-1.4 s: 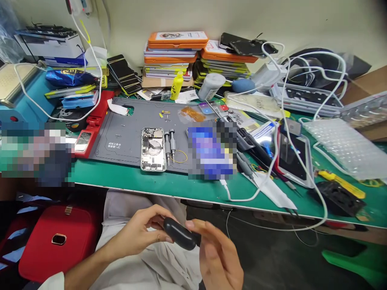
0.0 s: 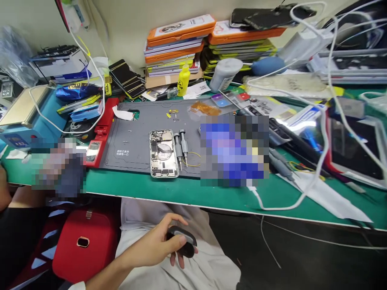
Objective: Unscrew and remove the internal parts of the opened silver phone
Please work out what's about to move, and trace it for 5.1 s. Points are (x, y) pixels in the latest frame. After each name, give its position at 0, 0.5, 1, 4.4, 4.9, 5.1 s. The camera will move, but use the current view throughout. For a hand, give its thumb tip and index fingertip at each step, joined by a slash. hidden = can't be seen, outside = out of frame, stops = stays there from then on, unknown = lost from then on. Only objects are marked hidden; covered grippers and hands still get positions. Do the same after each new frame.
black computer mouse: (181, 241) (182, 240) (185, 239) outside stops
smartphone with intact screen: (232, 153) (232, 153) (232, 153) (228, 148) (223, 148) (224, 148)

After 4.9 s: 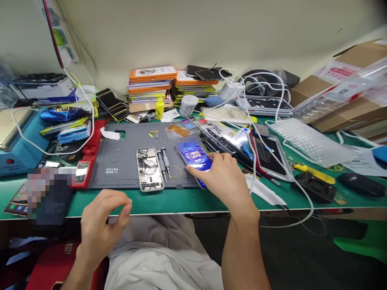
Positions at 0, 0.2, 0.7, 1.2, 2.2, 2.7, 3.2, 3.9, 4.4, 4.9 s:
opened silver phone: (150, 169) (150, 169) (151, 170) (151, 172) (154, 180) (154, 175) stops
gray precision screwdriver: (166, 162) (166, 162) (170, 162) (174, 163) (185, 176) (160, 171) (156, 172) stops
left hand: (125, 202)/(125, 205) (131, 185)/(134, 190) (146, 192)/(146, 177) (152, 195)/(144, 170) (158, 206)/(153, 199) (150, 190)/(141, 178) (147, 189)/(142, 178) stops
right hand: (188, 165)/(207, 156) (188, 164)/(207, 155) (161, 157)/(167, 162) (169, 166)/(170, 164) (175, 180)/(189, 164) (153, 179)/(160, 158) (152, 181)/(154, 160) (153, 182)/(152, 163) (153, 181)/(153, 162) (148, 184)/(154, 162)

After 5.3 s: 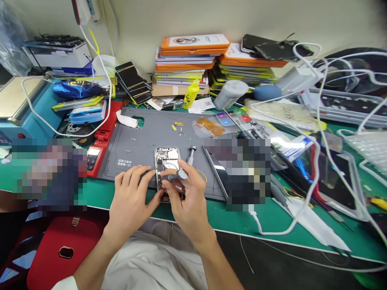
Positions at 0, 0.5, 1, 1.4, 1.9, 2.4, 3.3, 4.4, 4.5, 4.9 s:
gray precision screwdriver: (174, 176) (199, 156) (197, 158) (195, 161) (191, 165) stops
gray precision screwdriver: (191, 156) (191, 156) (190, 153) (220, 165) (168, 189) (160, 192) (161, 196) (173, 187) (179, 186) (204, 193)
left hand: (156, 186)/(155, 174) (157, 185)/(155, 172) (157, 183)/(155, 170) (157, 184)/(155, 171) (153, 185)/(156, 174) (154, 185)/(156, 175) (155, 186)/(158, 175) (157, 192)/(161, 186) (160, 193)/(161, 187) (159, 192)/(157, 195)
right hand: (164, 185)/(175, 164) (197, 162)/(196, 164) (181, 154)/(185, 158) (199, 165)/(211, 152) (171, 191)/(180, 178) (174, 196)/(177, 184) (175, 199)/(168, 191) (174, 193)/(186, 175) (173, 191)/(186, 173) (192, 196)/(222, 179)

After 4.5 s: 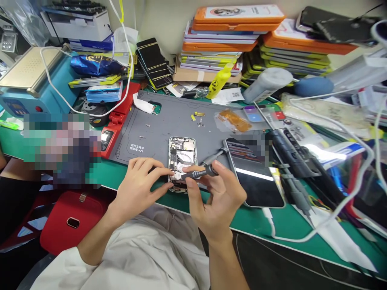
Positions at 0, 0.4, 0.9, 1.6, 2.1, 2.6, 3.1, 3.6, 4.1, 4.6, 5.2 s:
gray precision screwdriver: (198, 173) (227, 181) (212, 159) (209, 155) stops
gray precision screwdriver: hidden hidden hidden (304, 181) (296, 184) (328, 194) (269, 194) (193, 159) (192, 162) (180, 164) (183, 165)
left hand: (170, 180)/(171, 175) (169, 179)/(166, 181) (158, 169)/(160, 174) (158, 170)/(158, 175) (158, 170)/(159, 176) (158, 170)/(158, 176) (157, 168)/(158, 173) (162, 173)/(162, 174) stops
right hand: (185, 179)/(207, 162) (208, 186)/(253, 171) (211, 158)/(207, 160) (312, 173)/(302, 179) (299, 185)/(296, 180) (303, 191)/(324, 190) (247, 193)/(310, 184) (181, 168)/(202, 148) (179, 169)/(200, 150) (176, 173)/(185, 154) (183, 173)/(195, 152)

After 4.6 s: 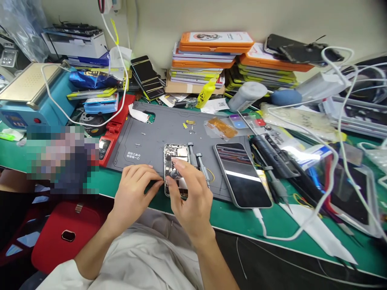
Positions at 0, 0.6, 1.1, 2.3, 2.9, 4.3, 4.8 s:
gray precision screwdriver: (175, 171) (178, 171) (181, 176) (191, 171) (189, 170) (209, 178) (228, 184)
left hand: (160, 180)/(160, 182) (159, 179)/(160, 181) (161, 180)/(161, 181) (160, 178)/(162, 181) (161, 178)/(162, 180) (149, 142)/(151, 142) (168, 161)/(165, 161)
right hand: (172, 179)/(179, 161) (179, 179)/(188, 159) (173, 184)/(192, 166) (180, 179)/(201, 159) (178, 180)/(198, 160) (193, 184)/(225, 168) (214, 187)/(258, 173)

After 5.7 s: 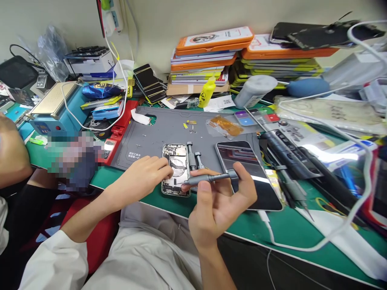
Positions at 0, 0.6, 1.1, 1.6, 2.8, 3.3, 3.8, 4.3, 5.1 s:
opened silver phone: (176, 169) (176, 170) (176, 170) (175, 170) (172, 164) (172, 162) (171, 163) stops
gray precision screwdriver: (192, 156) (192, 156) (192, 156) (192, 156) (192, 156) (192, 156) (189, 151) (202, 156) (180, 170)
gray precision screwdriver: (210, 178) (210, 178) (209, 179) (213, 180) (226, 178) (208, 151) hidden hidden (195, 154)
small metal cover plate: (169, 171) (169, 171) (168, 173) (147, 146) stops
left hand: (163, 174)/(164, 179) (164, 173)/(166, 179) (162, 176)/(170, 181) (148, 146)/(148, 146) (168, 187)/(164, 175) (166, 185)/(162, 177) (163, 184)/(159, 177) (163, 184)/(161, 177) (174, 187)/(162, 180)
right hand: (200, 181)/(233, 165) (200, 181)/(233, 165) (200, 181)/(233, 166) (202, 181)/(236, 167) (212, 182)/(252, 164) (206, 156)/(201, 158) (187, 144)/(191, 151) (197, 159)/(200, 155) (176, 176)/(188, 164)

